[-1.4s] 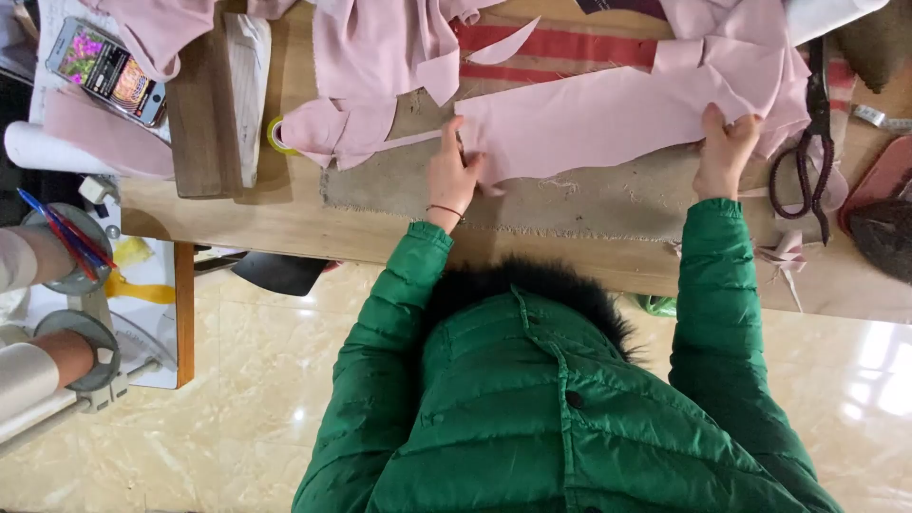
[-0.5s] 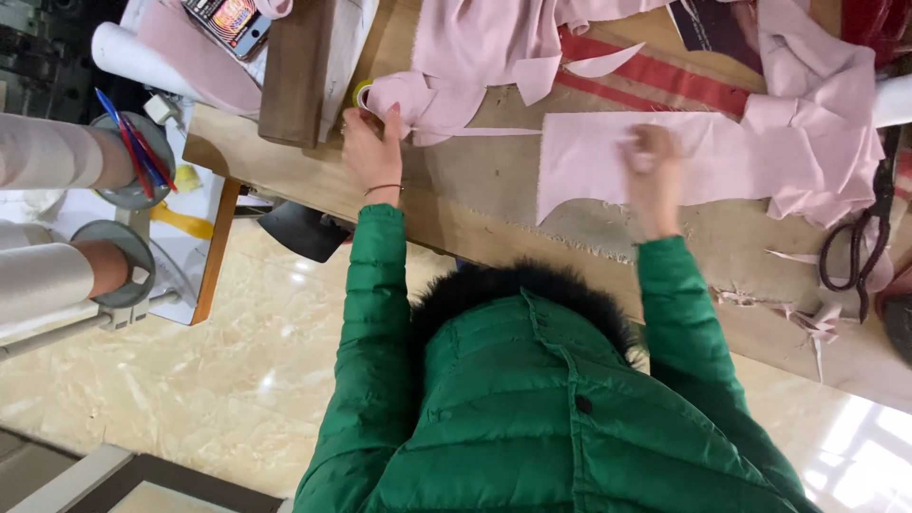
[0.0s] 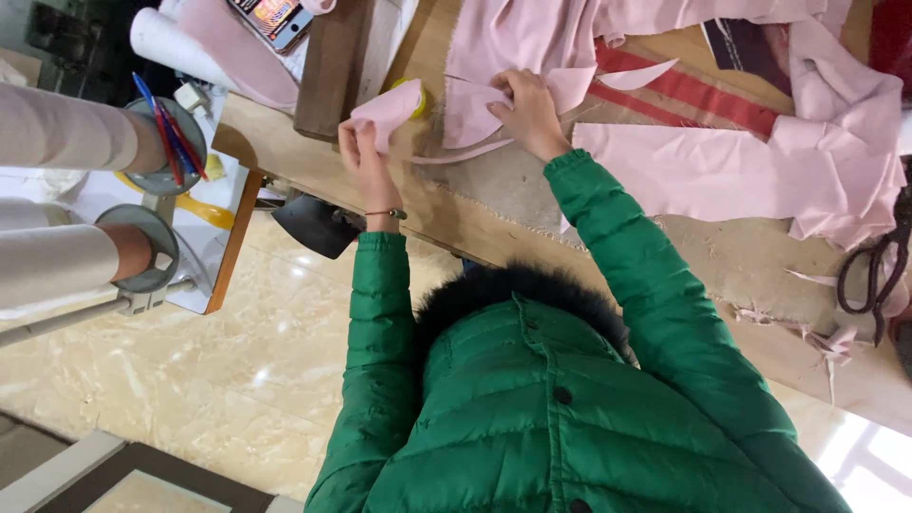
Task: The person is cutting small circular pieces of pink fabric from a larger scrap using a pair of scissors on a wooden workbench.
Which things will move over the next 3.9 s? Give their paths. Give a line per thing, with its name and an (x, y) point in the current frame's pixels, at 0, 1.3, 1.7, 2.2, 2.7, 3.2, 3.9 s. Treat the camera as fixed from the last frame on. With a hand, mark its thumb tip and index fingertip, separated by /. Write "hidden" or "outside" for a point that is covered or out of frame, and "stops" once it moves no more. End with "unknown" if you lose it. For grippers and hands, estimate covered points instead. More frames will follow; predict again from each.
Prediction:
curved pink fabric template piece: (470, 114) (605, 182) (605, 179) (607, 179) stops
left hand: (365, 125)/(369, 135) (595, 176)/(597, 150) (585, 181)/(577, 151) (584, 182)/(574, 163) (586, 188)/(575, 181) (580, 185)/(573, 184) (581, 190)/(555, 197)
right hand: (489, 105)/(493, 89) (623, 169)/(640, 147) (624, 177)/(647, 146) (640, 193)/(641, 164) (642, 183)/(644, 162) (646, 153)/(660, 139) (852, 285)/(885, 260)

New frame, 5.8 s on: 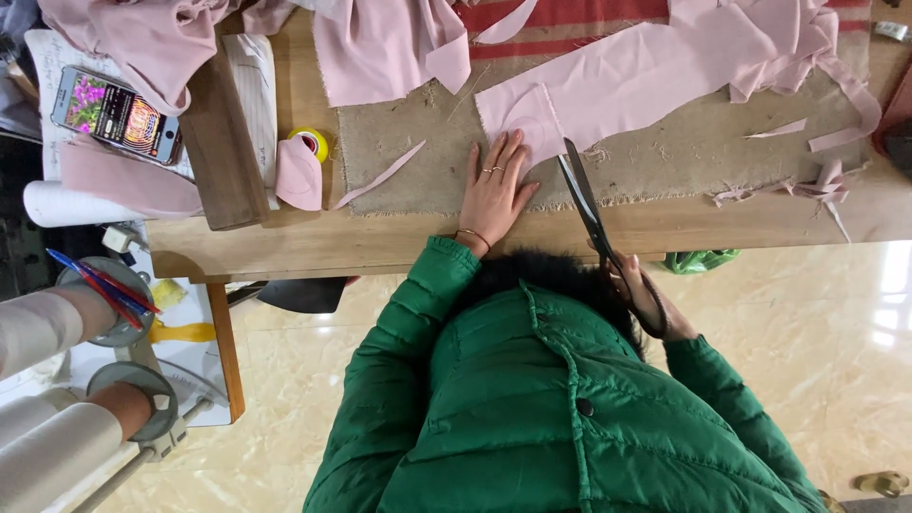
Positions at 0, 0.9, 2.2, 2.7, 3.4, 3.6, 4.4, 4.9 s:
large black tailor's scissors: (604, 245) (581, 211) (614, 151) (691, 102) (720, 133) stops
large pink fabric scrap: (684, 60) (684, 60) (684, 60) (684, 60) (684, 60) (684, 60) (720, 36) (741, 10)
left hand: (539, 181)/(527, 145) (538, 184)/(525, 146) (539, 182)/(528, 146) (480, 182)/(470, 170) (532, 181)/(512, 159) (533, 181)/(516, 164) (305, 181)/(288, 205) (314, 167)/(305, 172)
right hand: (630, 252)/(603, 243) (596, 214)/(574, 217) (593, 165)/(585, 183) (672, 137)/(695, 83) (547, 147)/(531, 137) (548, 149)/(535, 137) (547, 117)/(535, 91) (690, 18)/outside

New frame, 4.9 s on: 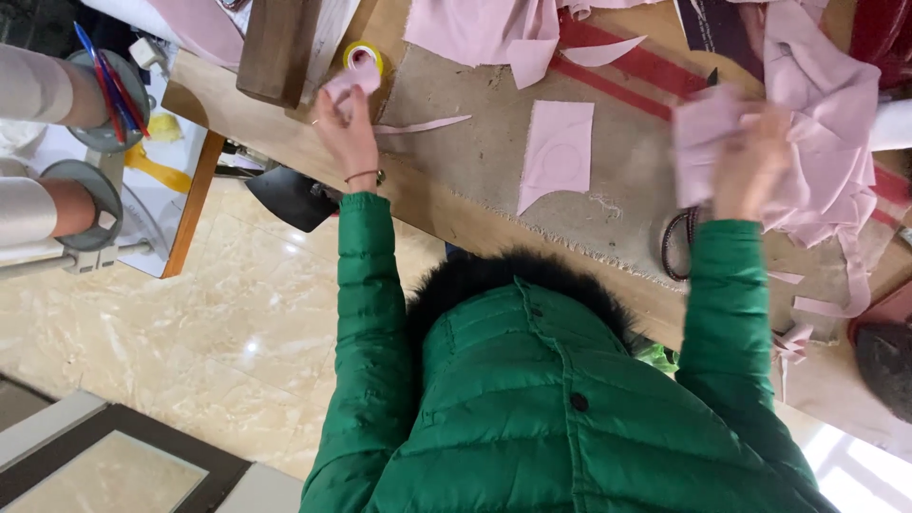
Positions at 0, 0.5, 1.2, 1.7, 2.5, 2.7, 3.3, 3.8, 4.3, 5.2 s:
rounded pink fabric piece: (352, 86) (550, 136) (599, 176) (689, 154) (665, 168) (630, 170) (571, 160) (571, 160) (571, 160) (553, 188)
angular pink fabric piece: (557, 150) (557, 150) (557, 150) (559, 146) (564, 145) (538, 147) (438, 132) (586, 152) (653, 145) (570, 146)
thin pink fabric strip: (423, 125) hidden hidden (620, 192) (674, 209) (652, 202) (509, 195) (514, 195) (518, 194) (543, 245)
left hand: (356, 85)/(346, 85) (540, 129)/(542, 114) (567, 226)/(577, 211) (537, 158)/(523, 149) (557, 157)/(541, 156) (533, 142)/(531, 134) (426, 127)/(416, 118) (568, 172)/(567, 151) (510, 206)/(500, 203) (547, 233)/(542, 226)
right hand: (748, 138)/(769, 109) (618, 151)/(607, 132) (604, 167)/(608, 157) (703, 148)/(700, 147) (689, 152)/(690, 135) (646, 156)/(641, 136) (598, 144)/(606, 111) (583, 159)/(589, 153) (657, 136)/(665, 123) (576, 161)/(588, 143)

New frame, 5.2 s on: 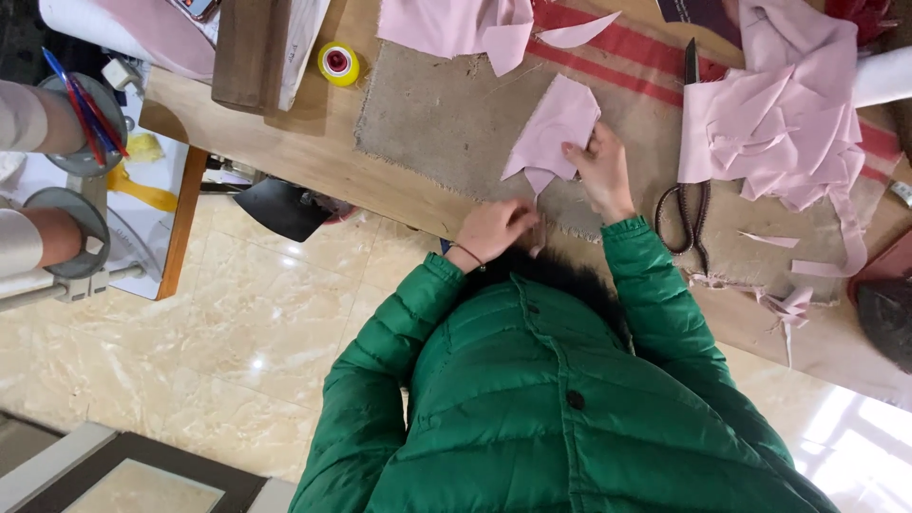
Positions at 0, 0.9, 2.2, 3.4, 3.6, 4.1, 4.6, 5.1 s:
large black tailor's scissors: (687, 185) (687, 185) (687, 185) (687, 185) (703, 185) (747, 223) (890, 287) (802, 280)
large pink fabric scrap: (777, 121) (777, 121) (777, 121) (777, 121) (777, 121) (799, 133) (819, 133) (806, 141)
angular pink fabric piece: (556, 128) (571, 100) (559, 132) stops
left hand: (540, 218)/(534, 212) (553, 185)/(541, 142) (512, 148)/(502, 146) (543, 216)/(535, 197) (536, 219)/(526, 203) (529, 211)/(524, 208) (530, 206)/(526, 206) (568, 214)/(565, 184)
right hand: (563, 144)/(574, 125) (576, 110)/(586, 78) (565, 153)/(594, 126) (662, 205)/(689, 171) (682, 244)/(708, 205) (682, 291)/(679, 230) (864, 258)/(745, 246) (772, 291)/(705, 295)

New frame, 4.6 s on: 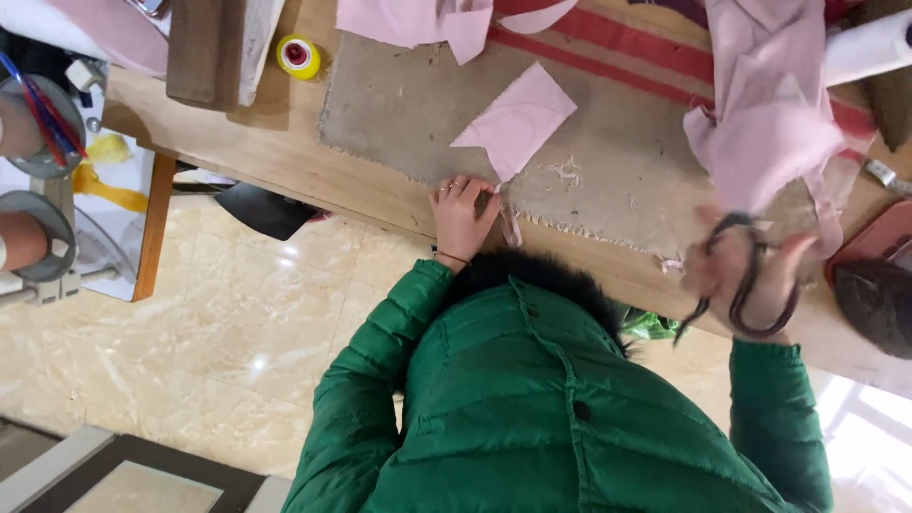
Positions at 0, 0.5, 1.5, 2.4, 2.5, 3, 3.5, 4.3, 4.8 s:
large black tailor's scissors: (741, 249) (687, 254) (613, 286) (577, 251) (589, 251) (602, 186) (591, 175) (580, 164) (644, 137)
large pink fabric scrap: (767, 107) (757, 117) (738, 80) stops
left hand: (494, 194)/(490, 195) (531, 201)/(526, 171) (546, 133)/(539, 120) (489, 208)/(482, 203) (479, 202)/(471, 187) (539, 197)/(528, 141) (538, 196)/(528, 140) (537, 196)/(527, 140) (501, 132)/(479, 97)
right hand: (811, 233)/(698, 226) (727, 271)/(667, 278) (631, 294)/(606, 300) (601, 262)/(568, 253) (623, 269)/(602, 264) (622, 193)/(599, 225) (606, 191)/(581, 176) (581, 167)/(586, 188) (641, 181)/(668, 138)

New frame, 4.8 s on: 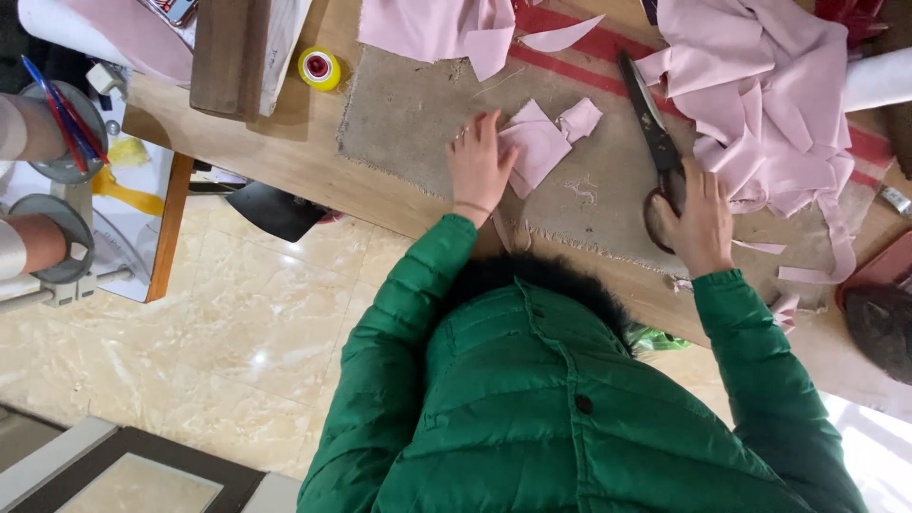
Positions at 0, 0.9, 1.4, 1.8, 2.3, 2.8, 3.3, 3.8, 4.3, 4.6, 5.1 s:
angular pink fabric piece: (532, 145) (535, 146) (534, 147) (533, 145) (532, 149) (530, 148) (529, 145) (526, 147) (526, 141) (547, 118) (547, 127)
small pink fabric offcut: (579, 120) (624, 93) (639, 94) stops
left hand: (518, 145)/(498, 110) (523, 146)/(514, 137) (520, 156)/(515, 149) (514, 144)/(504, 115) (513, 139)/(508, 132) (511, 148)/(508, 142) (513, 147)/(496, 112) (514, 152)/(499, 112) (510, 146)/(493, 111) (526, 147)/(545, 138) (525, 114)/(526, 93)
right hand: (657, 200)/(686, 158) (623, 97)/(625, 93) (562, 152)/(570, 134) (574, 140)/(576, 126) (528, 120)/(536, 111) (547, 156)/(547, 150) (552, 130)/(562, 103) (533, 147)/(550, 131) (526, 137)/(537, 123) (556, 112)/(561, 105) (555, 140)/(571, 122)

